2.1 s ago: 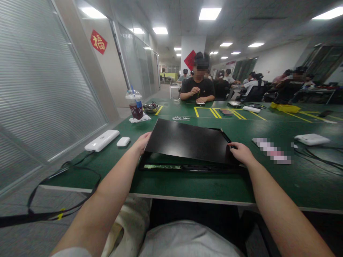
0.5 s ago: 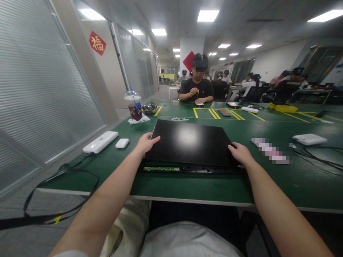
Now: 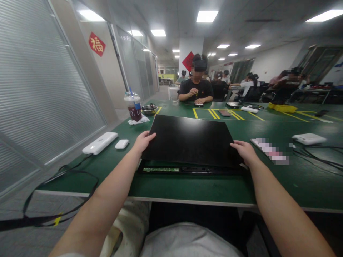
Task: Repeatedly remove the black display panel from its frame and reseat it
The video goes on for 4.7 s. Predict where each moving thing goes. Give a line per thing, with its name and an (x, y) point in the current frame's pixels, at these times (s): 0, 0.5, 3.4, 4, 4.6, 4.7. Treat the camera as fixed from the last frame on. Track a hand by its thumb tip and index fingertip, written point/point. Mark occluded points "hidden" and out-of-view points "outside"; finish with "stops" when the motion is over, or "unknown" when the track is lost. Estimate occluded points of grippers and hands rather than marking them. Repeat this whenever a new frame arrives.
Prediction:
black display panel: (190, 138) (190, 134) (249, 132) (204, 134) (195, 130) (195, 125)
left hand: (159, 134)/(154, 134) (151, 131)/(152, 131) (152, 132)/(156, 133) (154, 133)/(157, 133) (150, 135)/(152, 124) (150, 135)/(149, 123)
right hand: (230, 144)/(230, 142) (233, 138)/(226, 134) (251, 140)/(259, 139) (244, 139)/(243, 135) (235, 141)/(235, 136) (233, 141)/(235, 134)

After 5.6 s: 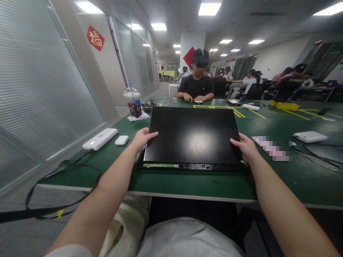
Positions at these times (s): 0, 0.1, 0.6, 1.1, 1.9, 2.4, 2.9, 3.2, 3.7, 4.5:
black display panel: (193, 134) (193, 135) (193, 136) (193, 136) (192, 137) (192, 138) (191, 141) (191, 140) (190, 142) (189, 144)
left hand: (160, 134)/(152, 134) (161, 135)/(153, 134) (161, 136)/(154, 133) (161, 137)/(155, 134) (161, 137)/(153, 130) (160, 138)/(155, 132) (161, 140)/(156, 137) (161, 141)/(156, 137) stops
right hand: (228, 140)/(231, 133) (228, 140)/(230, 133) (228, 141)/(230, 134) (228, 141)/(230, 134) (227, 141)/(229, 135) (225, 143)/(228, 136) (225, 144)/(228, 137) (224, 145)/(230, 132) (225, 146)/(228, 133) (229, 147)/(225, 140)

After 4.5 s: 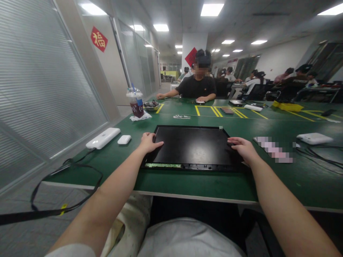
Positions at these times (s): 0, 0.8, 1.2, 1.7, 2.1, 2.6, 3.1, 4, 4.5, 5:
left hand: (162, 143)/(156, 137) (156, 138)/(152, 134) (158, 141)/(153, 137) (154, 139)/(153, 139) (152, 138)/(153, 138) (153, 137)/(156, 137) stops

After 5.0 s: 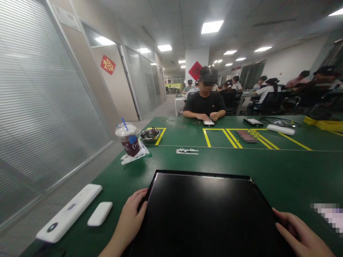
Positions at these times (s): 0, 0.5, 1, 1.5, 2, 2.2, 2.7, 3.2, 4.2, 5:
black display panel: (206, 214) (208, 222) (208, 219) (208, 220) (206, 218) (207, 218) (207, 217) (206, 215) (206, 221) (206, 218)
left hand: (146, 200)/(151, 195) (145, 202)/(147, 193) (147, 199)/(146, 198) (146, 205)/(151, 199) (150, 204)/(151, 191) (150, 207)/(151, 193) (150, 207)/(151, 194) (149, 200)/(148, 186) (151, 204)/(152, 201) (157, 213)/(154, 200)
right hand: (277, 221)/(271, 214) (277, 219)/(271, 211) (273, 214)/(270, 208) (279, 224)/(269, 206) (280, 221)/(274, 206) (280, 222)/(272, 206) (280, 222)/(273, 206) (280, 225)/(271, 206) (280, 225)/(270, 206) (279, 222)/(273, 210)

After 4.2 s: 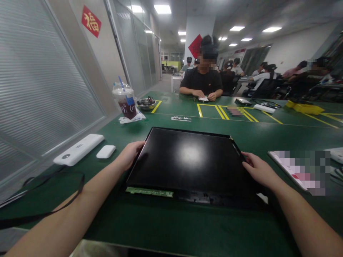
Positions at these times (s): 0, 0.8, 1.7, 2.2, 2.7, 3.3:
black display panel: (191, 158) (191, 156) (191, 155) (193, 150) (207, 153) (282, 135)
left hand: (149, 144)/(149, 144) (154, 149)/(151, 143) (153, 146)/(151, 138) (152, 144)/(148, 136) (151, 143)/(150, 139) (152, 146)/(154, 141)

